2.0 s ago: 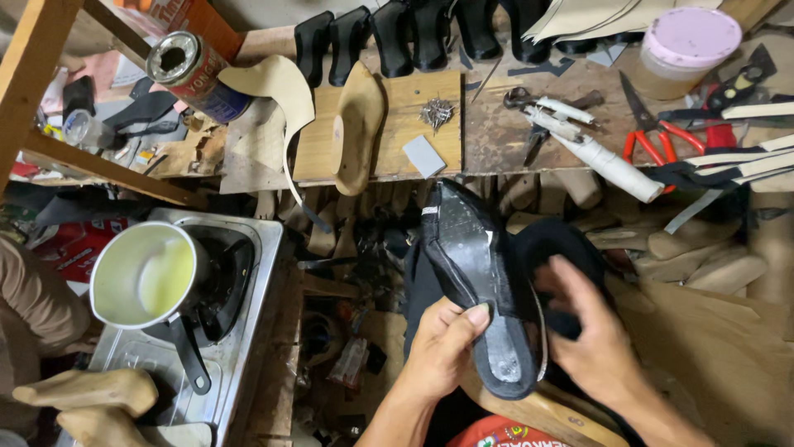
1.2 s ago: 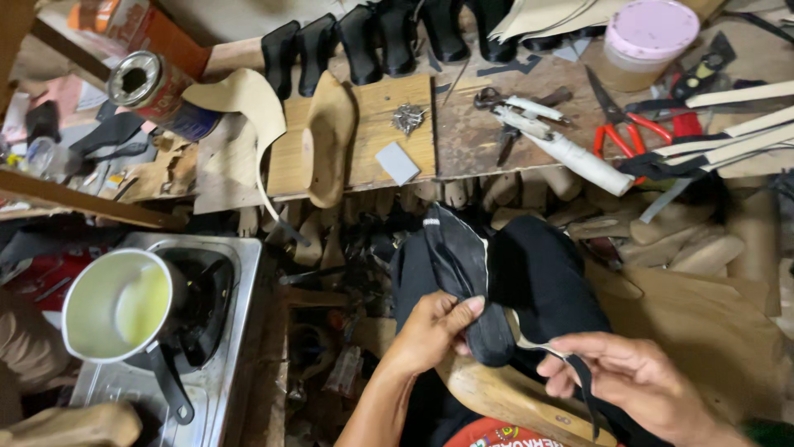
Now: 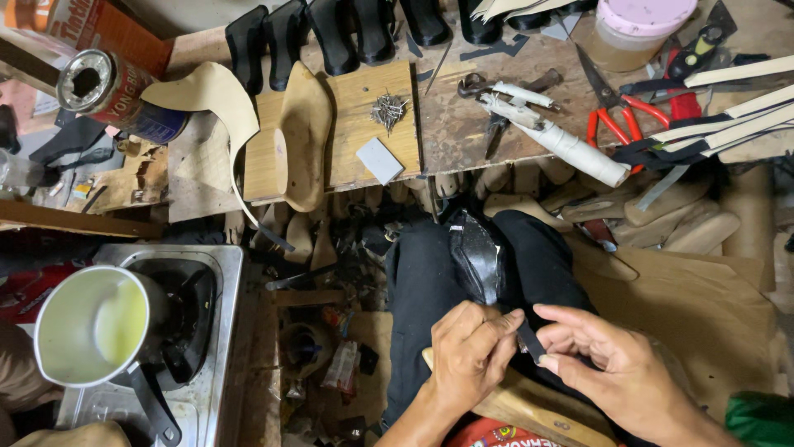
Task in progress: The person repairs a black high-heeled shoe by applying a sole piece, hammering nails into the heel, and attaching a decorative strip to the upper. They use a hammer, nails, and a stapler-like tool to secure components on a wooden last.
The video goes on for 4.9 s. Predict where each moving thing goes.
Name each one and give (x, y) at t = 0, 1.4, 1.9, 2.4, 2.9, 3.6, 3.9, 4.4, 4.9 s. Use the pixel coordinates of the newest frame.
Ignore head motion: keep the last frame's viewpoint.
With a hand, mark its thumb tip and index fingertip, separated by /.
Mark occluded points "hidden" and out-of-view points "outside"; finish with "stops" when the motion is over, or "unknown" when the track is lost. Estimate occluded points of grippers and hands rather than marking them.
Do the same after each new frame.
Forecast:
black slingback shoe with rhinestone strap: (484, 281) (510, 306) (510, 306) (506, 242) (505, 244) (497, 221) (494, 224) (487, 216) (483, 217)
pink plastic tub lid: (645, 10) outside outside outside outside stops
left hand: (516, 330)/(519, 316) (664, 34)/(610, 22) (688, 56)/(637, 11) (525, 326)/(526, 310) (525, 333)/(533, 318) (542, 238)/(556, 254) (553, 253)/(565, 267) (546, 260)/(552, 258) (533, 245)/(544, 243)
right hand: (551, 366)/(540, 314) (620, 23)/outside outside (637, 35)/outside (648, 20)/outside (590, 215)/(582, 183) (565, 232)/(559, 174) (578, 248)/(568, 207) (583, 249)/(554, 219)

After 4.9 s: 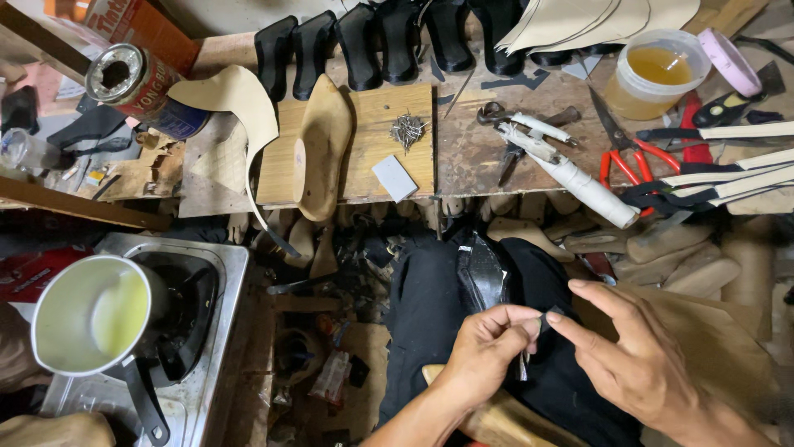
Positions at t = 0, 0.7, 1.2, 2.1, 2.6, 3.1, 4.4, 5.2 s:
black slingback shoe with rhinestone strap: (486, 291) (486, 294) (487, 295) (488, 297) (492, 308) (536, 311) (528, 389) (548, 345)
left hand: (534, 325)/(545, 323) (524, 333)/(536, 327) (529, 334)/(545, 331) (518, 343)/(535, 335) (481, 321)/(489, 295) (489, 301)/(543, 280) (553, 371)/(543, 356) (543, 393)/(542, 342)
right hand: (582, 340)/(556, 313) (588, 337)/(563, 314) (581, 329)/(550, 323) (574, 342)/(552, 317) (538, 368)/(533, 305) (605, 348)/(603, 295) (608, 363)/(608, 307) (610, 368)/(642, 289)

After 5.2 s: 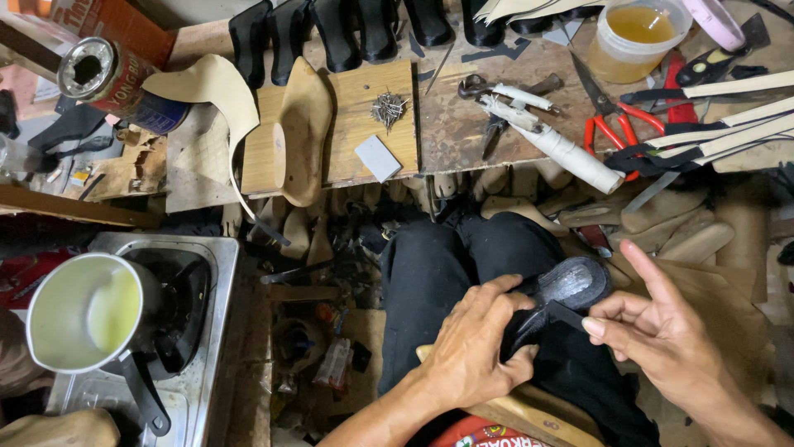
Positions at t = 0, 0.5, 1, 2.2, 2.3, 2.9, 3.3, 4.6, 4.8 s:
black slingback shoe with rhinestone strap: (536, 310) (538, 304) (538, 308) (535, 314) (535, 315) (539, 324) (518, 262) (487, 262) (485, 262)
left hand: (529, 355)/(527, 304) (524, 357)/(545, 312) (525, 362)/(548, 317) (516, 372)/(542, 326) (517, 373)/(543, 328) (520, 390)/(551, 338) (487, 316)/(478, 281) (484, 303)/(491, 324) (485, 307)/(491, 325)
right hand: (599, 330)/(630, 250) (595, 330)/(628, 252) (594, 334)/(620, 258) (588, 337)/(631, 252) (581, 337)/(632, 247) (578, 340)/(605, 262) (597, 313)/(623, 241) (523, 347)/(575, 276) (518, 349)/(569, 278)

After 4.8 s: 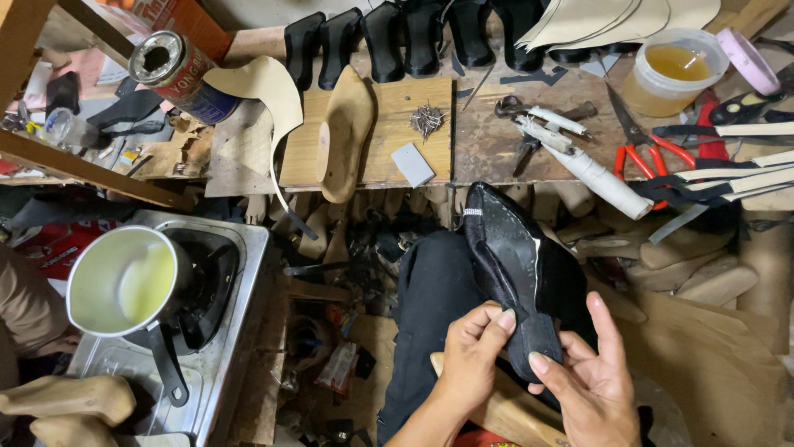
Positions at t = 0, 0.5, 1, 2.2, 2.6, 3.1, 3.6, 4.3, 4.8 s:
black slingback shoe with rhinestone strap: (511, 273) (488, 292) (469, 281) (432, 281) (427, 276) (436, 282) (458, 304) (480, 267) (522, 213)
left hand: (510, 316)/(514, 335) (439, 316)/(462, 265) (424, 286)/(444, 246) (387, 284)/(458, 272) (381, 284)/(456, 269) (380, 292)/(463, 273) (350, 265)/(437, 233) (370, 267)/(426, 222) (497, 304)/(500, 275)
right hand: (540, 362)/(594, 297) (566, 376)/(534, 303) (537, 365)/(552, 302) (527, 381)/(517, 356) (526, 383)/(518, 361) (520, 364)/(530, 305) (568, 348)/(551, 307) (543, 320)/(551, 271) (572, 290)/(608, 245)

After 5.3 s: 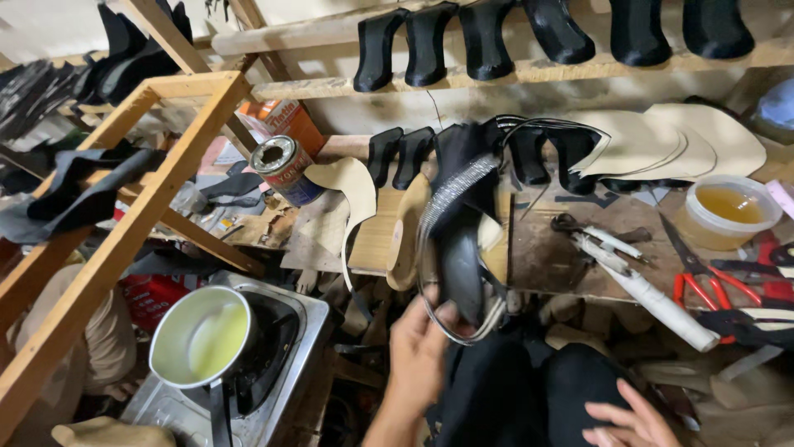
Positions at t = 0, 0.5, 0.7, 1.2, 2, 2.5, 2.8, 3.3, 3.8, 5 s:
black slingback shoe with rhinestone strap: (462, 223) (693, 211) (750, 181) outside outside hidden hidden hidden hidden hidden
black pointed insole: (716, 27) (716, 27) (716, 27) (716, 27) (716, 27) outside (498, 332) (445, 363) (510, 375) outside
small grey rectangular pad: (473, 267) (473, 267) (473, 267) (473, 267) (473, 267) (473, 267) (473, 267) (472, 268) (510, 364) outside
left hand: (452, 313)/(457, 293) (650, 304)/(660, 286) (693, 290)/(706, 272) (561, 370)/(561, 355) (578, 405)/(575, 392) (573, 403)/(573, 388) (516, 361)/(505, 321) (458, 391)/(451, 363) (509, 411)/(515, 383) outside
right hand: (595, 419)/(616, 363) (708, 359)/(782, 306) (750, 323)/outside outside (725, 70)/(761, 23) outside (577, 386)/(592, 333) (484, 286)/(473, 268) (521, 421)/(509, 377) outside/(546, 419)

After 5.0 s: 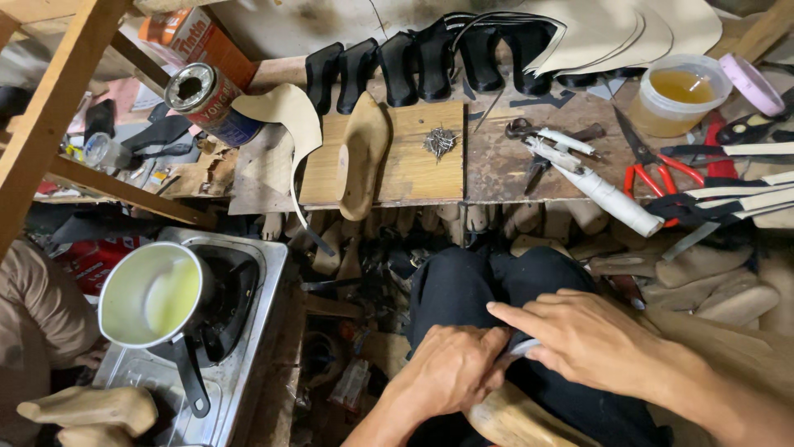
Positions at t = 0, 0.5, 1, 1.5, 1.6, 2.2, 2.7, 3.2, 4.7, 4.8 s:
wooden shoe last: (524, 420) (499, 407) (530, 330) (510, 341) (507, 339) (506, 333) (502, 333) (504, 324) (502, 307) (500, 303)
black pointed insole: (516, 341) (559, 294) (624, 261) (515, 328) (513, 328) (512, 337) (508, 337) (511, 348) (503, 326) (496, 323)
small grey rectangular pad: (522, 349) (574, 303) (641, 273) hidden hidden hidden hidden hidden hidden hidden
left hand: (503, 366)/(491, 348) outside (497, 341)/(498, 277) (463, 343)/(452, 284) (465, 341)/(460, 286) (465, 349)/(459, 296) (458, 355)/(446, 295) (471, 333)/(457, 311) (471, 315)/(454, 298) (472, 312)/(455, 295)
right hand: (537, 357)/(496, 304) (580, 300)/(579, 264) (651, 278)/(660, 243) (553, 355)/(543, 332) (550, 361)/(541, 335) (538, 366)/(539, 323) (532, 368)/(525, 323) (543, 380)/(544, 323) (523, 356)/(524, 321) (508, 360)/(505, 325)

